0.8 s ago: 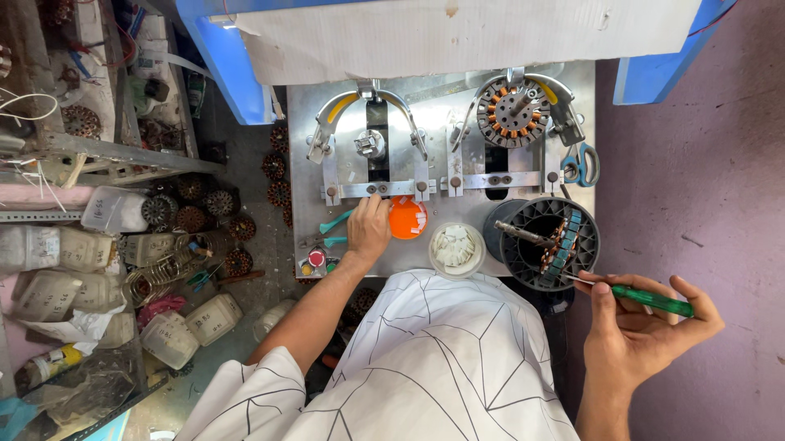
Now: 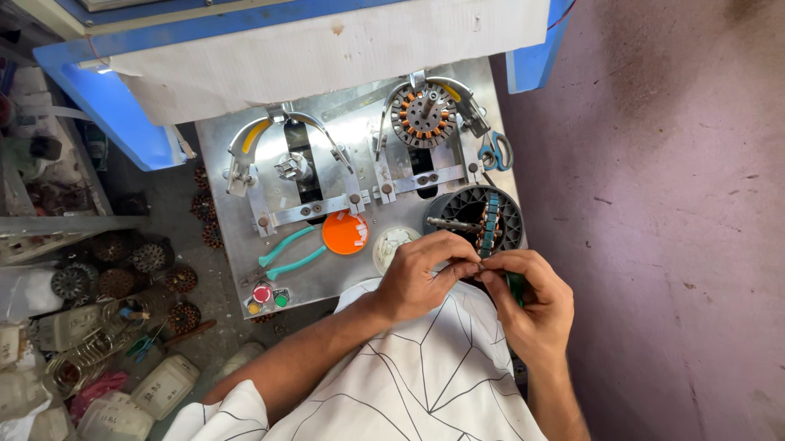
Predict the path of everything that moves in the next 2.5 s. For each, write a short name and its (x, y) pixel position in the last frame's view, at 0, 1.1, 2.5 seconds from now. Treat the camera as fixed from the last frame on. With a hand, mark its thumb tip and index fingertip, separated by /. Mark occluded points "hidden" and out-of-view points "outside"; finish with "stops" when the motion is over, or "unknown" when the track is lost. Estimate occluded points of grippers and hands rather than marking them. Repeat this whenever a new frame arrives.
green-handled screwdriver: (516, 285) (519, 270) (527, 240)
teal-edged copper-wound stator with shaft: (488, 225) (481, 247) (481, 248)
small white insulation piece: (481, 265) (495, 244) hidden
left hand: (473, 267)/(475, 254) (479, 251)/(500, 224) (475, 246)/(494, 216)
right hand: (487, 276)/(491, 265) (498, 249)/(505, 246) (492, 245)/(498, 237)

